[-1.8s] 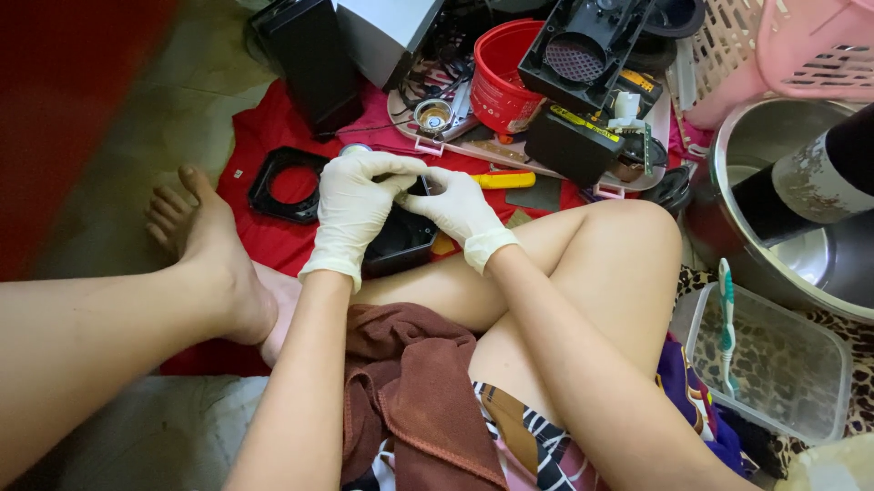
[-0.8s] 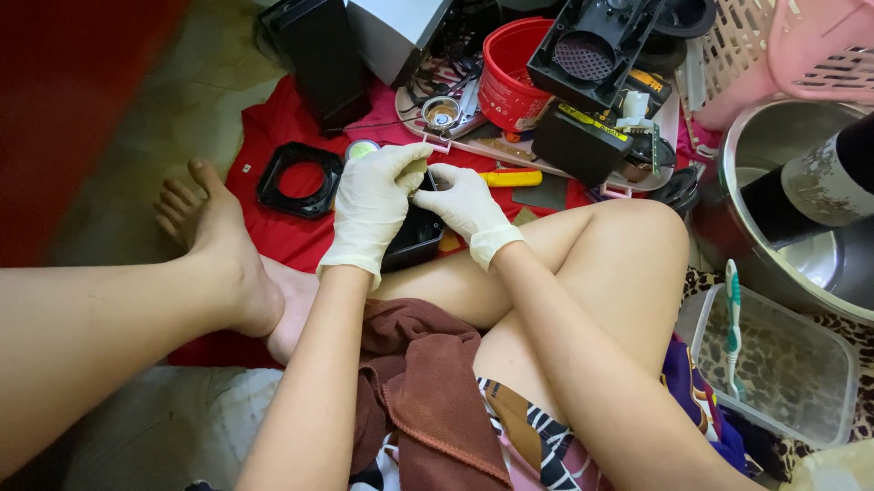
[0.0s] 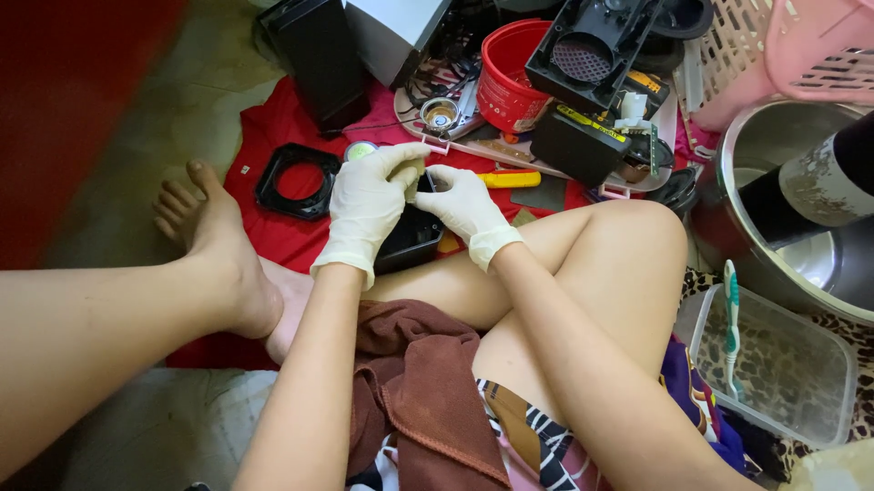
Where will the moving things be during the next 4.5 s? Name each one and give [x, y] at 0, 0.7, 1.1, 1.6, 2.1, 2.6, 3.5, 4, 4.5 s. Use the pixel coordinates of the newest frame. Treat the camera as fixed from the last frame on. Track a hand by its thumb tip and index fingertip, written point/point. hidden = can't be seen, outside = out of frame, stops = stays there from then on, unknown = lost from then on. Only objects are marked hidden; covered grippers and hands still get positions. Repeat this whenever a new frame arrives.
black octagonal plastic speaker housing: [408, 226] [412, 230] [412, 230] [407, 225] [397, 218] stops
small yellowish piece of sandpaper: [408, 175] [415, 182] [416, 182] [405, 176] [366, 162] [319, 163] [338, 233] [350, 235] [348, 218]
left hand: [415, 174]/[430, 151] [416, 176]/[429, 157] [417, 175]/[428, 157] [408, 171]/[414, 148] [355, 157]/[368, 139] [313, 158]/[308, 124] [357, 236]/[334, 231] [371, 227]/[348, 235] [356, 208]/[334, 218]

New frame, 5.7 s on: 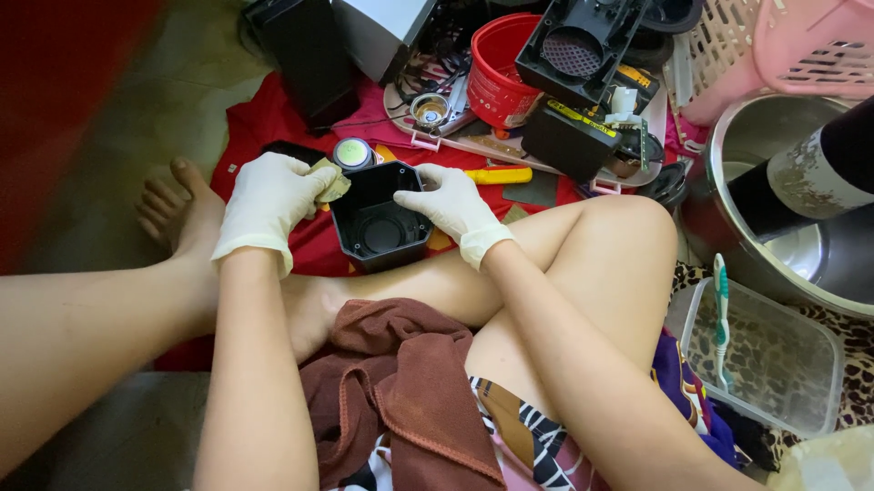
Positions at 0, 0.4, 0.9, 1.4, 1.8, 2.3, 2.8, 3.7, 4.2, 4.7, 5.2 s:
small yellowish piece of sandpaper: [330, 183] [342, 210] [342, 202] [332, 183] [336, 250] [389, 191] [431, 166] [384, 248] [391, 241] [400, 249] [400, 248]
left hand: [334, 177]/[320, 185] [343, 204]/[327, 205] [340, 196]/[324, 191] [333, 172]/[311, 175] [341, 212]/[316, 227] [382, 187]/[380, 195] [370, 182]/[345, 162] [375, 180]/[369, 170] stops
right hand: [392, 196]/[403, 174] [393, 197]/[403, 176] [392, 199]/[405, 176] [391, 198]/[403, 174] [391, 195]/[401, 177] [403, 165]/[408, 155] [432, 151]/[435, 156] [373, 250]/[396, 238] [379, 245]/[393, 237] [386, 247]/[395, 237] [388, 246]/[397, 238]

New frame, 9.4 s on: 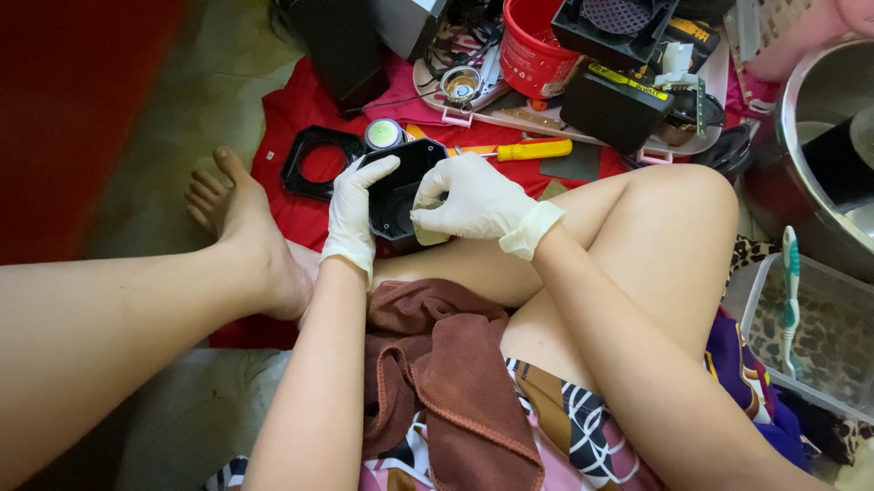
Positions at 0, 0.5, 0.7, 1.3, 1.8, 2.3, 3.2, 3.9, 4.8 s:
small yellowish piece of sandpaper: [429, 226] [429, 226] [428, 225] [433, 220] [457, 224] stops
right hand: [417, 224]/[420, 216] [417, 223]/[420, 215] [417, 221]/[423, 211] [415, 212]/[428, 210] [446, 209]/[461, 221] [443, 215]/[459, 220] [440, 223]/[458, 227] [436, 224]/[458, 224] [441, 223]/[464, 229]

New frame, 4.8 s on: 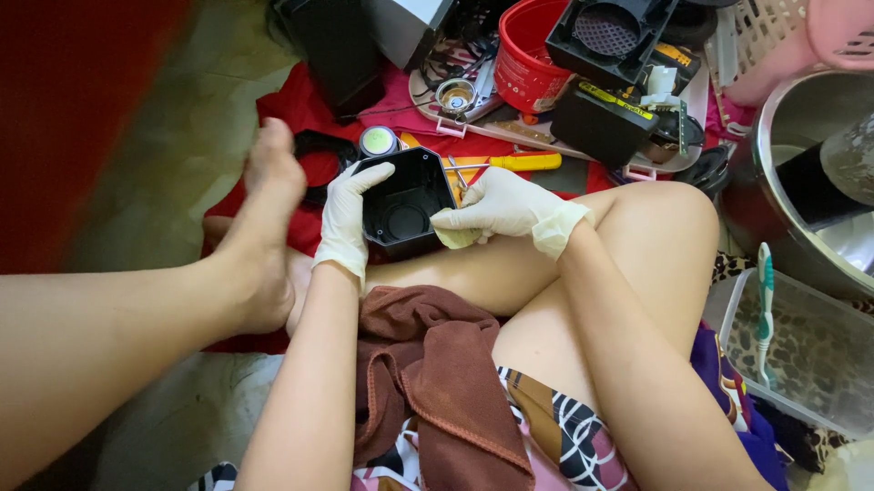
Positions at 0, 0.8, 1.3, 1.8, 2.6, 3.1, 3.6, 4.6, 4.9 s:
small yellowish piece of sandpaper: [455, 230] [456, 218] [456, 209] stops
left hand: [395, 170]/[387, 155] [392, 167]/[378, 153] [393, 170]/[382, 157] [404, 166]/[391, 151] [403, 146]/[399, 157] stops
right hand: [436, 228]/[458, 235] [437, 213]/[456, 220] [435, 203]/[454, 214] [434, 196]/[457, 210] [436, 201]/[455, 218] [446, 192]/[459, 205] [439, 190]/[457, 204] [439, 197]/[454, 209] [436, 199]/[452, 212]

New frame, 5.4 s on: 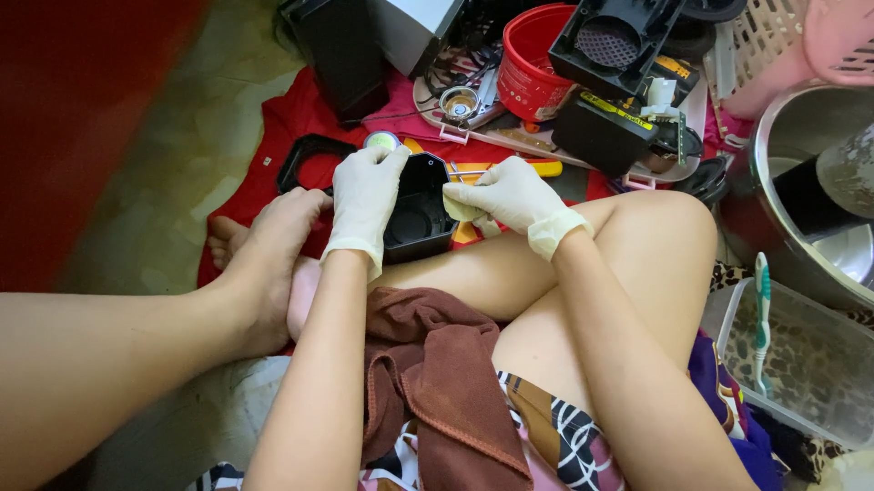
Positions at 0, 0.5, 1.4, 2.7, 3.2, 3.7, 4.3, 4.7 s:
right hand: [447, 195]/[462, 209] [444, 196]/[460, 211] [435, 196]/[452, 212] [433, 204]/[451, 220] [437, 204]/[454, 220] [437, 202]/[454, 216] [438, 207]/[454, 220] [437, 212]/[456, 220]

